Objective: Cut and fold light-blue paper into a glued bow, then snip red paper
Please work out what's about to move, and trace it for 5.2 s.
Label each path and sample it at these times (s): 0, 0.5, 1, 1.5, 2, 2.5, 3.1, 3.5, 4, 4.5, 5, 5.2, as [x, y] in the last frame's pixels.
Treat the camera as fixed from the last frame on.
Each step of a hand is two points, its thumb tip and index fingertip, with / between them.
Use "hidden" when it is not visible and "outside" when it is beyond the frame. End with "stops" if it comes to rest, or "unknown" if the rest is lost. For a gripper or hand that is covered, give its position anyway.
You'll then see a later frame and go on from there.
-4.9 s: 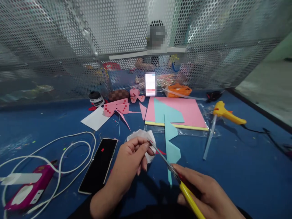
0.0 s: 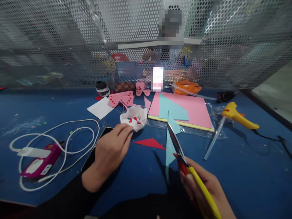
yellow and red handled scissors: [183, 160] [184, 161] [194, 147] [172, 142] [176, 157] [169, 169] [168, 170] [180, 152] [159, 149] [165, 142] [165, 146] [164, 144]
red paper triangle: [151, 143] [155, 145] [156, 148] [151, 156] [137, 143] [135, 143] [134, 143] [143, 150] [142, 157] [150, 147] [142, 148] [143, 146]
left hand: [132, 135]/[135, 130] [150, 144]/[150, 144] [155, 151]/[151, 143] [159, 160]/[157, 157] [143, 144]/[146, 145] [142, 142]/[145, 144] [143, 140]/[145, 144] [150, 151]/[153, 152] [151, 159]/[149, 146] [155, 153]/[153, 154] [155, 154]/[156, 155] [152, 152]/[154, 154]
right hand: [183, 170]/[176, 158] [183, 170]/[176, 157] [179, 162]/[182, 144] [159, 156]/[163, 141] [176, 179]/[171, 151] [167, 188]/[160, 160] [167, 186]/[159, 160] [169, 163]/[169, 146] [152, 160]/[152, 148] [152, 155]/[157, 139] [151, 157]/[156, 140] [154, 155]/[155, 139]

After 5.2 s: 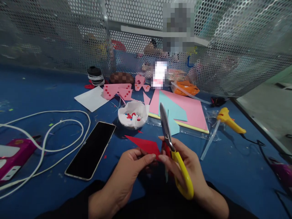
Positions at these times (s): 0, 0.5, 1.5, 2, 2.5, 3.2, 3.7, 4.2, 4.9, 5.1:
yellow and red handled scissors: [169, 145] [177, 163] [173, 167] [176, 168] stops
red paper triangle: [146, 146] [133, 136] [135, 135] [137, 135] [138, 134] [138, 134] [139, 135] stops
left hand: [157, 153]/[156, 155] [143, 142]/[142, 142] [146, 144]/[144, 143] [146, 143]/[145, 143] [146, 143]/[143, 142] [144, 141]/[144, 144] [145, 142]/[145, 146] [146, 144]/[147, 148] [145, 141]/[147, 148] [144, 140]/[145, 147]
right hand: [158, 156]/[160, 139] [177, 186]/[168, 156] [169, 186]/[162, 157] [174, 187]/[165, 167] [173, 188]/[167, 173] [173, 188]/[169, 178] [181, 190]/[164, 173] [170, 186]/[170, 182] [171, 188]/[168, 181] [172, 188]/[169, 182]

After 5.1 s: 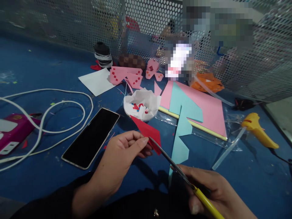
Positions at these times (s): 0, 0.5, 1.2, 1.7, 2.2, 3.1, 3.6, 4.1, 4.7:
red paper triangle: [148, 131] [148, 133] [150, 135] [150, 135] [150, 135] [153, 137] [153, 137] [153, 138] [155, 139]
right hand: [178, 202]/[174, 192] outside/[167, 179] [174, 205]/[167, 187] [176, 201]/[172, 190] [176, 206]/[174, 194] [180, 215]/[163, 173] [174, 205]/[167, 187] [174, 207]/[166, 182] outside/[166, 167]

